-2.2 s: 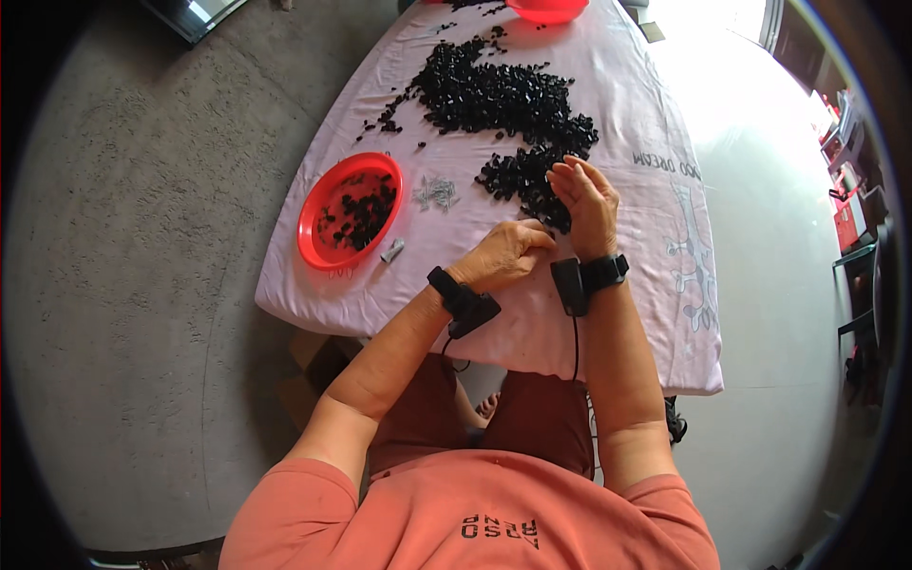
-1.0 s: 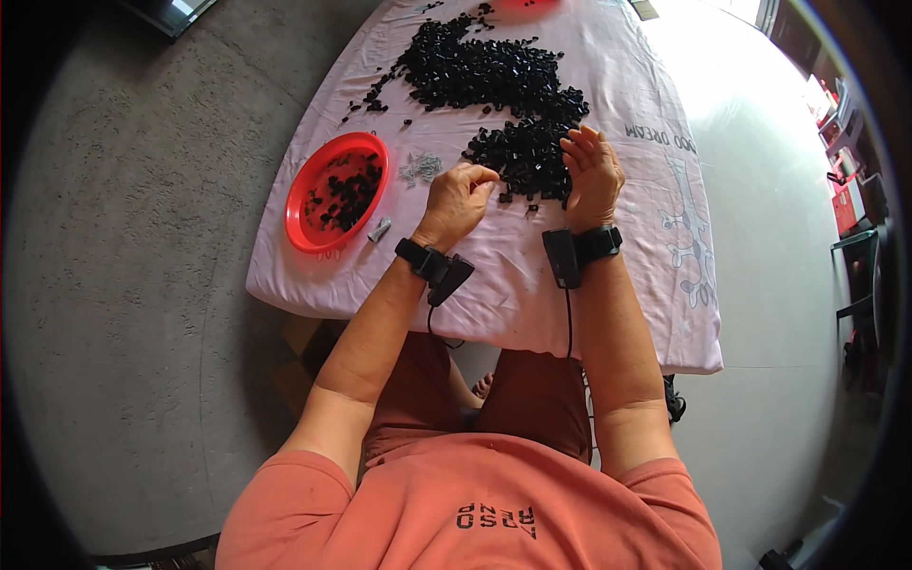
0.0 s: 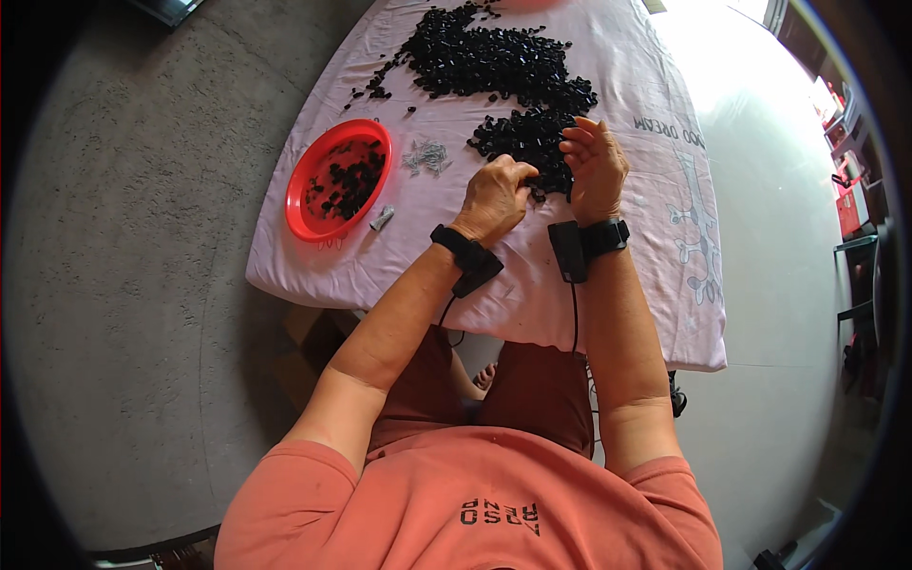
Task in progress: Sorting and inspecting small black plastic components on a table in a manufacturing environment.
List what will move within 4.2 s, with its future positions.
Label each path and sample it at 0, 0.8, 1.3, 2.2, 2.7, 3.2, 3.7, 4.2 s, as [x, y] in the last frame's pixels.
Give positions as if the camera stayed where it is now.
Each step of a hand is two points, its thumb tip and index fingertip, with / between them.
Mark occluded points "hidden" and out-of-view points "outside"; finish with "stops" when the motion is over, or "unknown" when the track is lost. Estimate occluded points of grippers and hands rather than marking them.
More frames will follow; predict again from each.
small black plastic clip piece: hidden hidden [511, 154] [515, 154] [500, 181] [500, 175] [496, 189] [504, 174]
left hand: [524, 186]/[533, 175] [501, 171]/[506, 164] [509, 165]/[511, 150] [491, 186]/[490, 181] [473, 178]/[478, 166] [489, 173]/[490, 159] [431, 171]/[435, 164] [439, 169]/[447, 161]
right hand: [601, 124]/[579, 122] [552, 133]/[538, 129] [520, 155]/[513, 153] [523, 157]/[511, 146] [508, 182]/[496, 176] [505, 185]/[500, 180] [502, 195]/[497, 194] [507, 179]/[504, 178]

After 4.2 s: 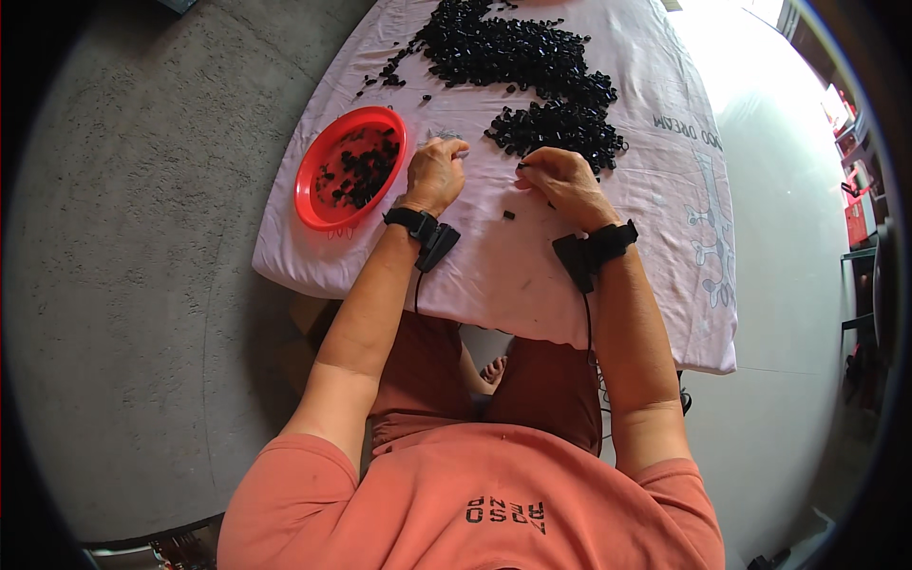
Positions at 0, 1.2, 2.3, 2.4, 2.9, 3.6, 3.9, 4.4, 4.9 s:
small black plastic clip piece: [522, 167] [531, 151] [527, 154] [528, 154] [528, 155] [519, 160] stops
left hand: [454, 159]/[462, 151] [449, 167]/[453, 161] [447, 162]/[453, 157] [446, 163]/[453, 159] [453, 170]/[464, 169] [508, 150]/[513, 144] [512, 149]/[515, 144] stops
right hand: [525, 171]/[521, 170] [540, 155]/[531, 148] [535, 158]/[527, 153] [535, 158]/[527, 153] [534, 157]/[526, 153] [526, 163]/[517, 158] stops

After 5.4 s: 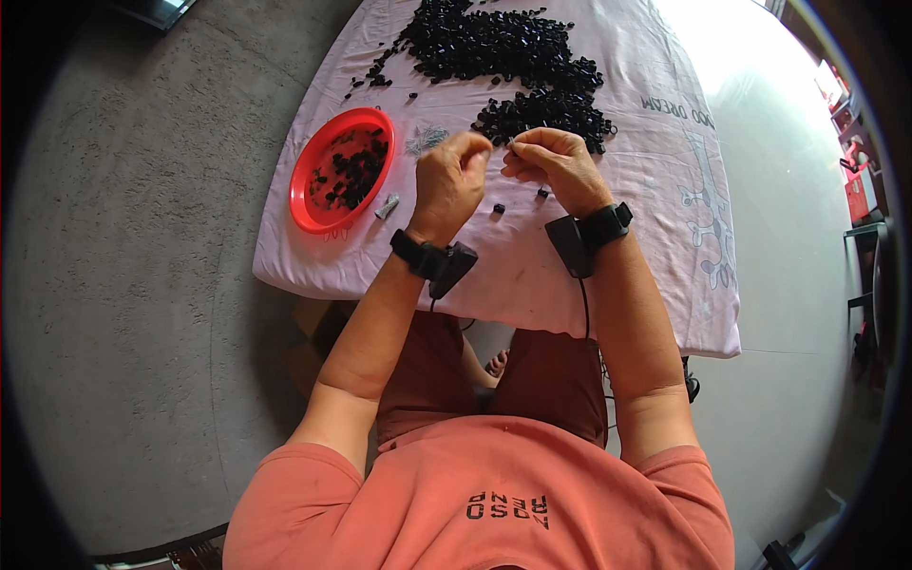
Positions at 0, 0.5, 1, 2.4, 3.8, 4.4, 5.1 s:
small black plastic clip piece: [499, 208] [494, 177] [487, 144] [495, 154] stops
tiny silver metal spring: [509, 142] [505, 151] [501, 160] hidden hidden hidden hidden
left hand: [489, 158]/[492, 152] [497, 202]/[496, 198] [483, 144]/[489, 139] [489, 151]/[493, 146] [503, 172]/[504, 147] [499, 168]/[500, 147] [501, 162]/[506, 142]

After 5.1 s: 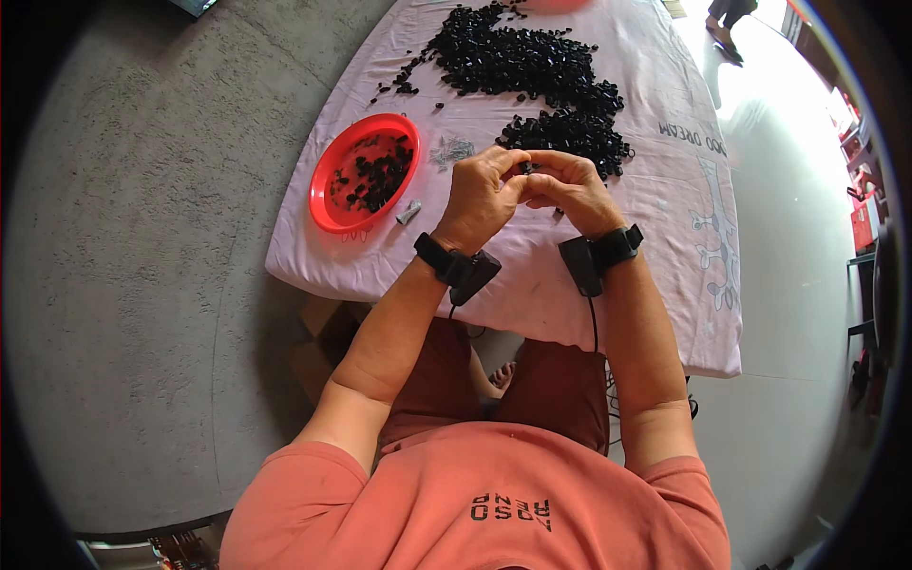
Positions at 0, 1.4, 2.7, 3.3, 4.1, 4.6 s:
small black plastic clip piece: [559, 214] [559, 214] [525, 176] [535, 163] hidden hidden
left hand: [525, 177]/[530, 158] [392, 169]/[380, 154] [519, 177]/[518, 173] [463, 162]/[464, 159] [478, 173]/[478, 174] [486, 168]/[486, 168]
right hand: [534, 172]/[519, 159] [560, 147]/[547, 141] [534, 171]/[531, 172] [542, 164]/[532, 159] [528, 166]/[520, 160] [522, 172]/[515, 169]

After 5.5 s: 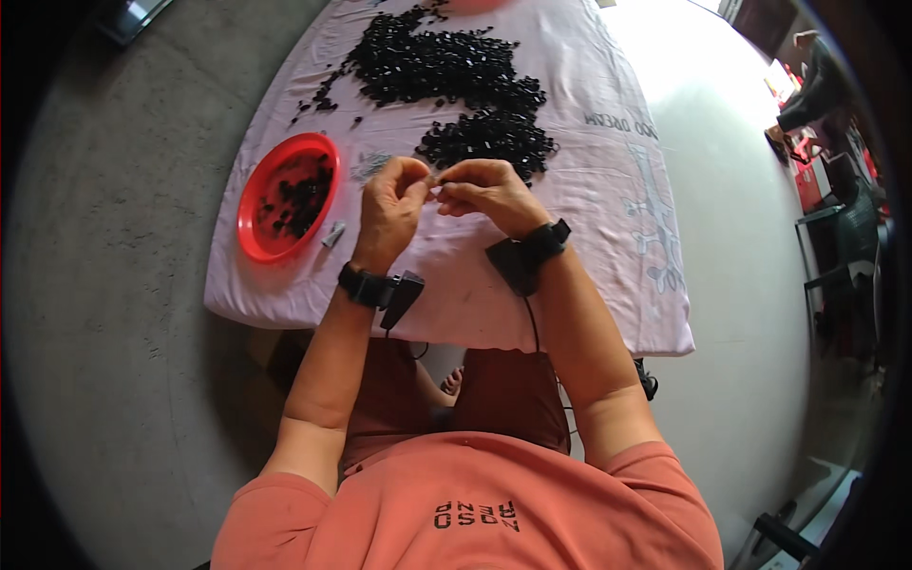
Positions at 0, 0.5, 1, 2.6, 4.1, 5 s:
small black plastic clip piece: [436, 182] [442, 184] [441, 189] hidden hidden [465, 167]
left hand: [426, 178]/[427, 175] [431, 181]/[429, 180] [431, 185]/[429, 180] [469, 190]/[474, 182] [464, 174]/[476, 162] [449, 178]/[460, 171]
right hand: [448, 186]/[441, 184] [449, 189]/[439, 187] [446, 192]/[439, 193] [494, 145]/[482, 146] [521, 131]/[510, 127] [476, 158]/[468, 159]

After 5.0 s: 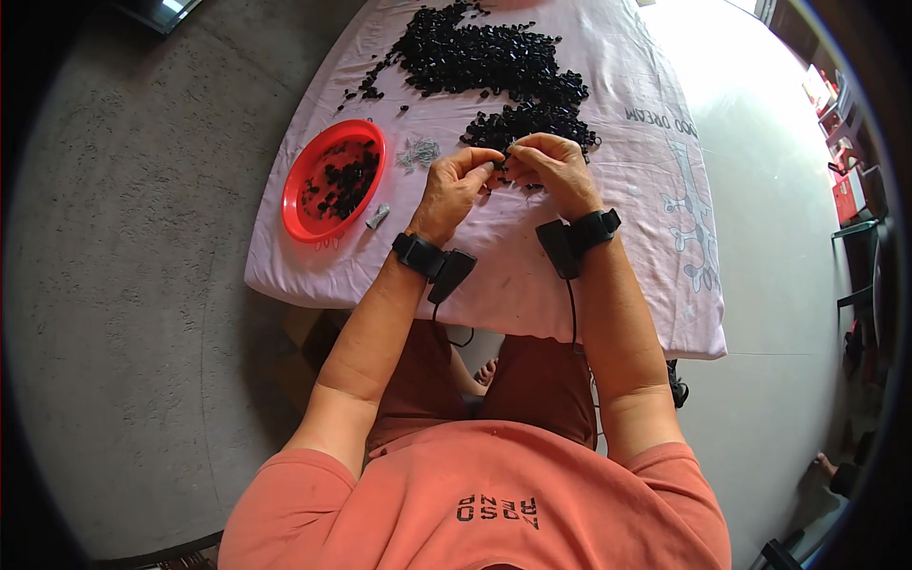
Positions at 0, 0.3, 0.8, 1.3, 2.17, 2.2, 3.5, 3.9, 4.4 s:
small black plastic clip piece: [507, 155] [498, 158] [495, 166] [493, 170] [494, 166] [494, 167] [493, 171] [489, 182] [492, 173]
small black plastic clip piece: [499, 164] [486, 159] [490, 166] [480, 169] [490, 166] [490, 167] [489, 171] [484, 183] [487, 175]
left hand: [491, 166]/[502, 160] [478, 160]/[491, 153] [483, 168]/[487, 162] [486, 176]/[487, 166] [484, 170]/[491, 161] [483, 170]/[490, 162] [482, 170]/[487, 161] [478, 183]/[481, 172] [488, 189]/[493, 165]
right hand: [518, 147]/[510, 149] [509, 155]/[502, 160] [504, 161]/[498, 167] [500, 168]/[493, 175] [499, 170]/[493, 175] [499, 171]/[493, 175] [500, 169]/[496, 172] [495, 181]/[491, 180] [495, 181]/[489, 170]

